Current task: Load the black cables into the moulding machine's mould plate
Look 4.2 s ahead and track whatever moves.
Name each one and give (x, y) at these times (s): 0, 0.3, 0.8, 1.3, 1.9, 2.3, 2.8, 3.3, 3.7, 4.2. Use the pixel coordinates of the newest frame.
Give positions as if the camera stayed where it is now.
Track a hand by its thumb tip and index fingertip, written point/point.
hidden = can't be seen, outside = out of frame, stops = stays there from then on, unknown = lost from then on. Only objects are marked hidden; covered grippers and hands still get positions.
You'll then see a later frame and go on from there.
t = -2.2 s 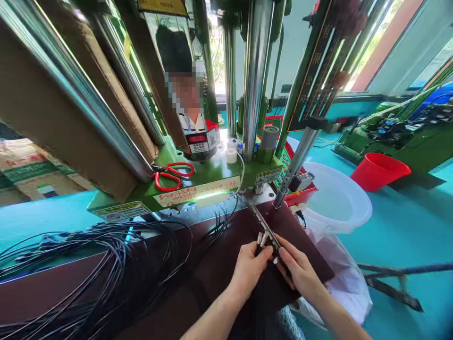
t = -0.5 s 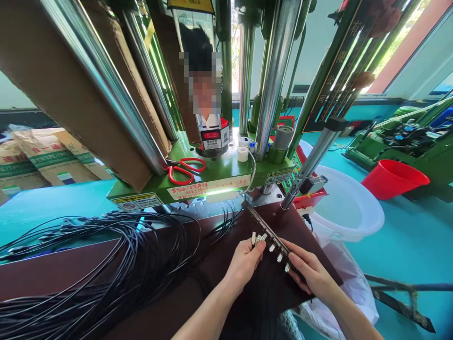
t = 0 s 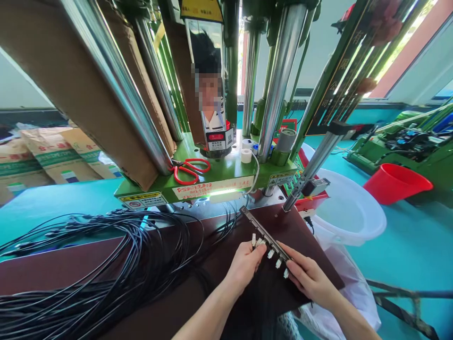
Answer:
long metal fixture bar: (268, 237) (267, 237) (266, 240) (266, 243) (269, 241) (267, 241) (264, 242) (284, 237) (285, 236) (280, 235)
black cables with bare metal plugs: (260, 255) (259, 257) (257, 261) (258, 265) (260, 266) (260, 265) (257, 268) (266, 270) (268, 264) (260, 260)
left hand: (270, 242)/(259, 259) (264, 236)/(256, 256) (265, 241)/(256, 256) (264, 248)/(256, 257) (240, 234)/(234, 248) (251, 232)/(246, 241) (249, 231)/(245, 240) (276, 281)/(268, 275) (267, 257)/(254, 269) unknown
right hand: (285, 259)/(274, 245) (289, 257)/(277, 247) (287, 261)/(276, 251) (286, 271)/(274, 249) (292, 261)/(281, 252) (289, 261)/(279, 251) (287, 262)/(275, 251) (310, 257)/(295, 244) (304, 258)/(298, 245) (302, 255)/(297, 250)

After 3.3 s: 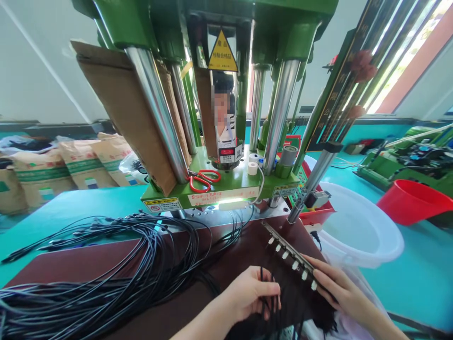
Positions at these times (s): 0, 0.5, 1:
black cables with bare metal plugs: (270, 281) (273, 276) (265, 271)
left hand: (280, 289)/(273, 285) (272, 267)/(259, 278) unknown

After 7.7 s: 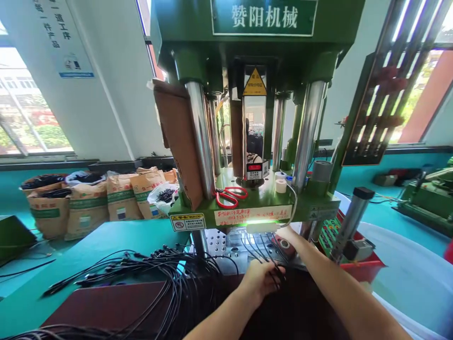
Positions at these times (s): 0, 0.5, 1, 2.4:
left hand: (275, 265)/(277, 265) (259, 241)/(262, 242) (243, 236)/(238, 234) (243, 234)/(243, 231)

